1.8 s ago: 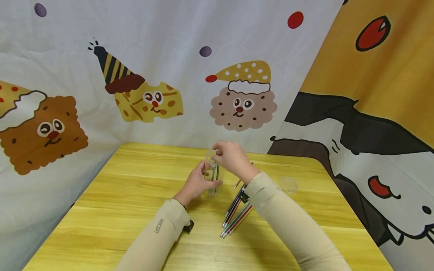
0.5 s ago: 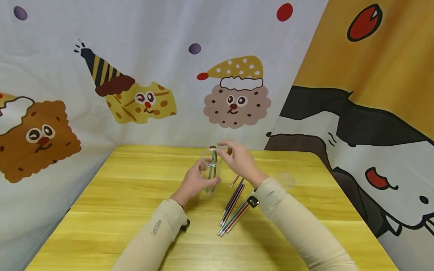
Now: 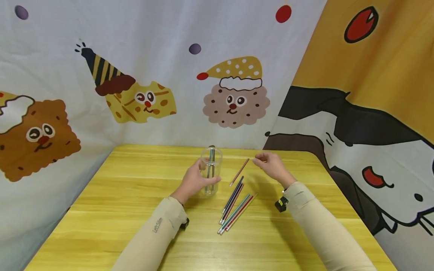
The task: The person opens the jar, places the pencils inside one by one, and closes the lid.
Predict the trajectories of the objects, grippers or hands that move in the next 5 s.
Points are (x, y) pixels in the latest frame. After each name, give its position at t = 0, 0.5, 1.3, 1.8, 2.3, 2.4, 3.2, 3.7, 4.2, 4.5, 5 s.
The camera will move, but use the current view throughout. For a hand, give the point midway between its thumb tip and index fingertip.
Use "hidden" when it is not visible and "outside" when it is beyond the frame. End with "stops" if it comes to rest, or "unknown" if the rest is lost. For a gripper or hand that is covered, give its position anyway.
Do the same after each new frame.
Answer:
orange-red pencil: (239, 172) (240, 173) (235, 171) (240, 148) (229, 132) (224, 141) (218, 163) (217, 165) (216, 169) stops
right hand: (254, 158) (249, 163) (238, 169) (239, 144) (226, 126) (221, 135) (217, 144) (216, 146) (214, 154) (216, 155) (224, 152)

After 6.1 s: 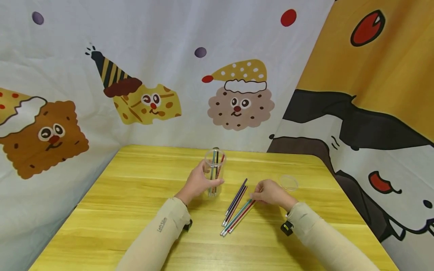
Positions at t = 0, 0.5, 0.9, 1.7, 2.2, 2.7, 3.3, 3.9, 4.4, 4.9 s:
yellow pencil: (244, 215) (244, 215) (249, 209) (263, 185) (237, 135) (224, 154) (217, 172) stops
right hand: (255, 197) (257, 200) (262, 190) (261, 172) (248, 117) (226, 140) (219, 152) (219, 157) (219, 157) (220, 154)

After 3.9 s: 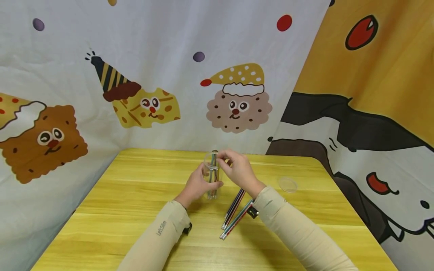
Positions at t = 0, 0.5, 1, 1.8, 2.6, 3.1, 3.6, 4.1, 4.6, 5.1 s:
pink-red pencil: (239, 221) (239, 221) (239, 221) (239, 221) (239, 221) (239, 221) (238, 217) (270, 224) (280, 219) (272, 213)
purple pencil: (235, 200) (235, 200) (235, 200) (235, 200) (235, 200) (235, 200) (235, 200) (229, 194) (223, 192) (223, 192)
right hand: (218, 160) (218, 159) (218, 156) (216, 153) (258, 187) (255, 197) (250, 194) (258, 195) (269, 212) (264, 209)

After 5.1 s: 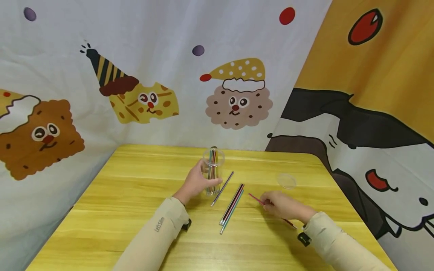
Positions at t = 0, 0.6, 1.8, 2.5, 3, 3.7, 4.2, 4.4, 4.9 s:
pink-red pencil: (272, 211) (254, 142) (219, 161) (215, 171) stops
right hand: (263, 206) (260, 123) (220, 145) (217, 155) (215, 154) (216, 153) (216, 153) (216, 153) (224, 154)

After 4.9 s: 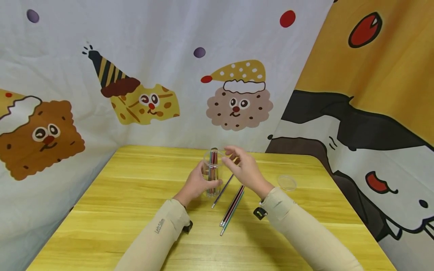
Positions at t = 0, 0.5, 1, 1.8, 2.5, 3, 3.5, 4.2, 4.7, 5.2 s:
teal pencil: (233, 213) (233, 213) (233, 213) (233, 213) (232, 213) (238, 218) (259, 219) (263, 217) (263, 216) (256, 187)
right hand: (224, 155) (248, 179) (250, 186) (248, 187) (241, 185) (245, 187) (252, 187) (253, 193) (254, 195) (252, 168)

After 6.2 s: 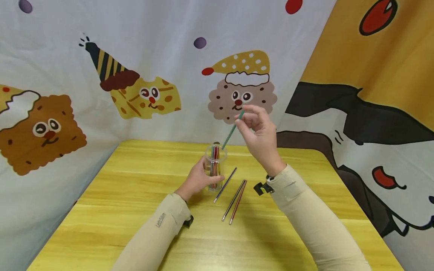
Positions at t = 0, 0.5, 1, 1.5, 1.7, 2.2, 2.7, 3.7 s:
teal pencil: (233, 129) (220, 160) (218, 165) stops
right hand: (240, 115) (222, 143) (219, 149) (219, 149) (219, 149) (219, 149) (228, 145) (250, 172)

